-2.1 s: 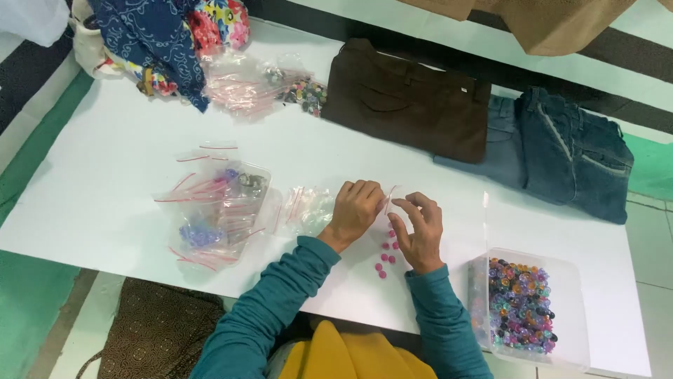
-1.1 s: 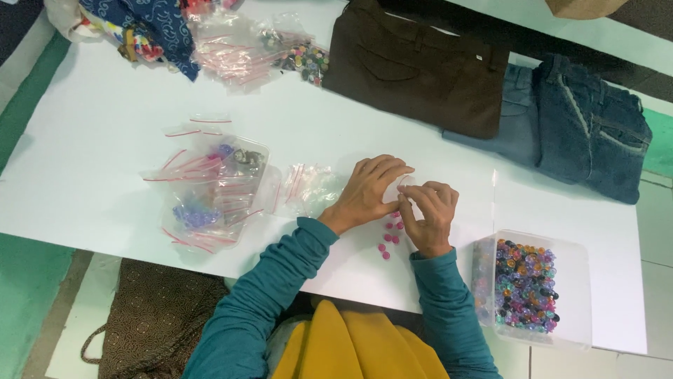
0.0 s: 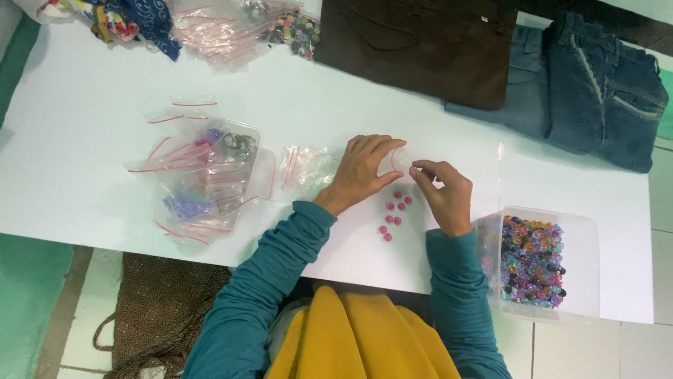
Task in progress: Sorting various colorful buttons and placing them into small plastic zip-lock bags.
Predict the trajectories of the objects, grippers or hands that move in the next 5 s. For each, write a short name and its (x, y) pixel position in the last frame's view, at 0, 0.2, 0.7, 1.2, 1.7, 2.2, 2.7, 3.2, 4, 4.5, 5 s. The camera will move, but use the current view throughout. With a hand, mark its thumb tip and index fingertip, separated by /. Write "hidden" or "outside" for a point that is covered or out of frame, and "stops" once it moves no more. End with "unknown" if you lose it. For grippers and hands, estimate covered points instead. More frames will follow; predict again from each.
small clear zip-lock bag: (395, 161) (400, 170) (394, 159) (395, 162) (398, 172) (390, 159) (396, 166) (396, 167) (388, 157) (399, 175) (374, 144)
pink button: (389, 219) (389, 219) (389, 219) (389, 219) (389, 219) (389, 219) (389, 219) (389, 219) (396, 207) (411, 173) hidden
pink button: (396, 220) (396, 220) (396, 220) (396, 220) (396, 220) (396, 220) (396, 220) (396, 220) (399, 206) hidden hidden
pink button: (390, 205) (390, 205) (390, 205) (390, 205) (390, 205) (390, 205) (412, 185) hidden hidden hidden hidden
pink button: (401, 205) (401, 205) (401, 205) (401, 205) (401, 205) (401, 207) (414, 185) hidden hidden hidden hidden
left hand: (401, 174)/(403, 142) (408, 183)/(413, 152) (402, 173)/(404, 141) (399, 174)/(404, 144) (404, 185)/(411, 154) (401, 173)/(403, 139) (403, 179)/(406, 147) (407, 181)/(410, 147) (402, 174)/(402, 138) (409, 191)/(415, 156) (391, 160)/(388, 124)
right hand: (412, 171)/(415, 163) (410, 169)/(413, 161) (413, 199)/(410, 185) (403, 193)/(402, 183) (413, 179)/(416, 169) (399, 211)/(395, 197) (409, 187)/(412, 177) (411, 184)/(414, 177) (399, 212)/(396, 201) (415, 182)/(419, 170) (382, 238)/(375, 221)

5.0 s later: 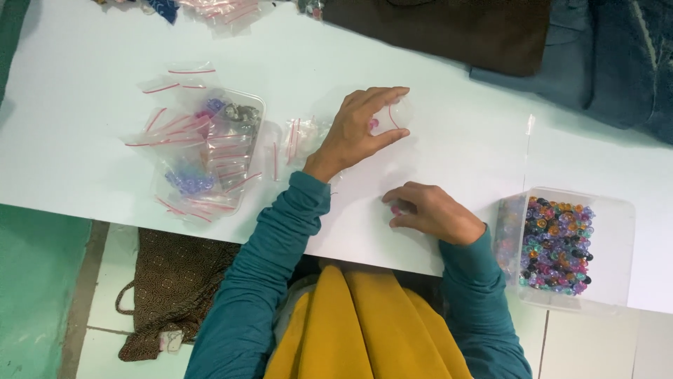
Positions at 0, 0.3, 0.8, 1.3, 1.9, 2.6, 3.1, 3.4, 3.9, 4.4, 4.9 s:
small clear zip-lock bag: (388, 117) (390, 119) (416, 157) (410, 162) (457, 144) (452, 147) (445, 153) (446, 145) (440, 141) (444, 141) (438, 146)
left hand: (406, 135)/(405, 93) (408, 138)/(406, 97) (428, 179)/(437, 139) (419, 135)/(444, 132) (433, 168)/(438, 149) (433, 177)/(431, 166) (435, 172)/(429, 166) (439, 166)/(434, 157) (430, 149)/(423, 154) (433, 154)/(427, 158) (435, 156)/(428, 157)
right hand: (393, 219)/(387, 201) (394, 221)/(388, 215) (435, 164)/(438, 157) (450, 155)/(452, 142) (458, 148)/(457, 150) (434, 151)/(435, 150) (428, 153)/(427, 152) (434, 155)/(435, 157) (439, 150)/(437, 161) (439, 148)/(436, 156) (435, 152)/(437, 153)

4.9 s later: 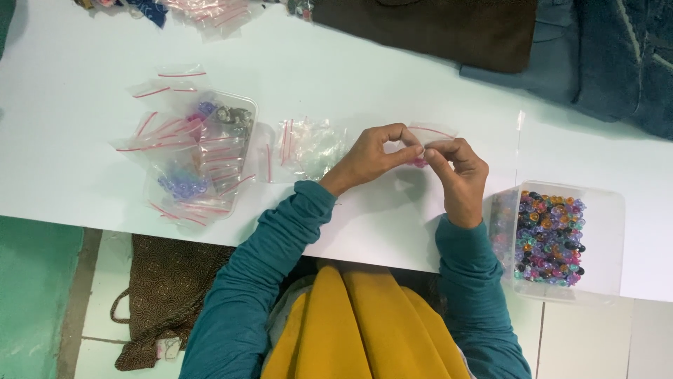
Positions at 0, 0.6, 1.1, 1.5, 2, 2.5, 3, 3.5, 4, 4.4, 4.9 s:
small clear zip-lock bag: (428, 143) (429, 147) (426, 148) (414, 150) (302, 171) (199, 182) (186, 189) stops
pink button: hidden hidden hidden hidden hidden hidden hidden hidden hidden (487, 192) (386, 186)
pink button: hidden hidden hidden hidden hidden hidden hidden hidden hidden (516, 210) (399, 188)
left hand: (425, 152)/(418, 154) (424, 158)/(418, 161) (423, 161)/(418, 159) (412, 160)/(409, 153) (224, 242)/(225, 231) (197, 218)/(189, 204) (260, 182)/(263, 185) (533, 222)/(552, 223) (521, 200)/(525, 198) (492, 194)/(496, 191) (388, 190)/(389, 186)
right hand: (424, 149)/(426, 149) (440, 146)/(440, 149) (437, 146)/(436, 148) (409, 151)/(412, 148) (296, 172)/(296, 163) (230, 170)/(231, 149) (422, 256)/(411, 250) (584, 239)/(584, 230) (552, 217)/(552, 211) (528, 218)/(528, 208) (409, 194)/(409, 189)

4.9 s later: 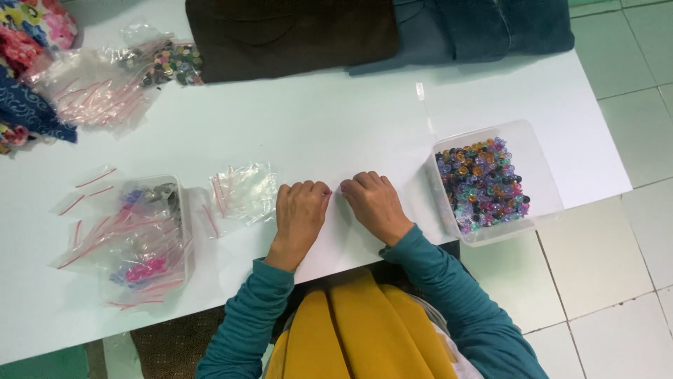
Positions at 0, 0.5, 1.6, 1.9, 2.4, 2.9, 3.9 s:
left hand: (326, 196)/(325, 192) (434, 191)/(437, 180) (458, 167)/(464, 162) (459, 165)/(464, 159) (465, 181)/(470, 180) (459, 192)/(464, 192) (336, 187)/(337, 180)
right hand: (347, 192)/(346, 188) (461, 191)/(455, 182) (489, 177)/(475, 166) (500, 191)/(485, 184) (502, 187)/(488, 178) (501, 189)/(493, 177) (385, 206)/(380, 194)

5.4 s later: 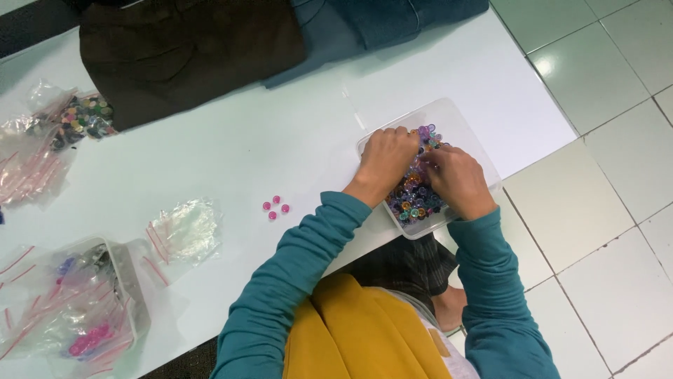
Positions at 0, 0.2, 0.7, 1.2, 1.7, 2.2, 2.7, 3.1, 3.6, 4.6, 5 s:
pink button: hidden hidden hidden (348, 189) (277, 230) stops
pink button: hidden hidden hidden (395, 174) (291, 225) (287, 228) stops
pink button: hidden hidden hidden hidden hidden hidden hidden hidden hidden (321, 211) (271, 196)
left hand: (404, 144)/(405, 145) (412, 142)/(410, 146) (413, 141)/(413, 141) (344, 196)/(340, 187) (273, 235)/(267, 229) (304, 219)/(302, 210) (403, 184)/(408, 176) (390, 176)/(401, 159) (396, 167)/(399, 163) (256, 197)/(255, 189) (254, 204)/(253, 194)
right hand: (426, 166)/(423, 161) (431, 152)/(431, 147) (433, 146)/(433, 138) (394, 183)/(393, 170) (289, 230)/(285, 222) (350, 236)/(342, 228) (462, 181)/(446, 166) (448, 171)/(427, 159) (432, 164)/(419, 160) (325, 214)/(314, 209) (280, 198)/(270, 193)

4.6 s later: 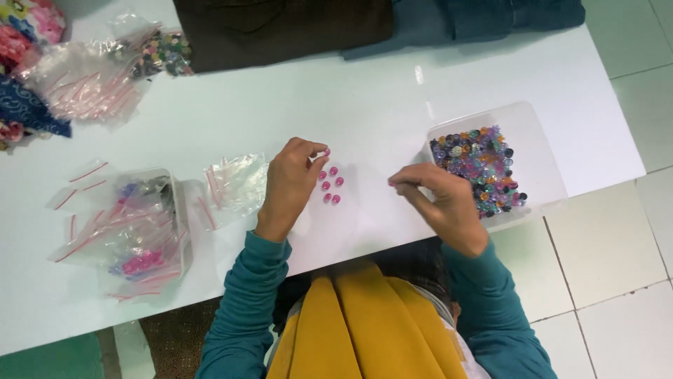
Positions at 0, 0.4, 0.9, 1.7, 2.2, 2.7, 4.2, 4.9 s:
small clear zip-lock bag: hidden hidden hidden hidden hidden (238, 186) (264, 200) (306, 123)
pink button: (326, 152) (317, 160) (316, 162) stops
pink button: (393, 183) (331, 162) (328, 164) stops
pink button: hidden hidden hidden hidden (402, 178) (313, 216) (305, 223) (305, 223)
pink button: hidden hidden hidden hidden (467, 171) (335, 214) (320, 222) (320, 222)
left hand: (324, 158)/(324, 150) (314, 166)/(315, 157) (364, 156)/(369, 146) (457, 161)/(460, 160) (402, 183)/(397, 173) (322, 216)/(315, 212) (249, 220)/(230, 190) (302, 120)/(297, 121)
right hand: (397, 187)/(390, 179) (340, 166)/(332, 159) (384, 187)/(376, 180) (474, 172)/(475, 166) (467, 175)/(471, 167) (343, 212)/(342, 207) (271, 206)/(271, 209) (323, 123)/(314, 115)

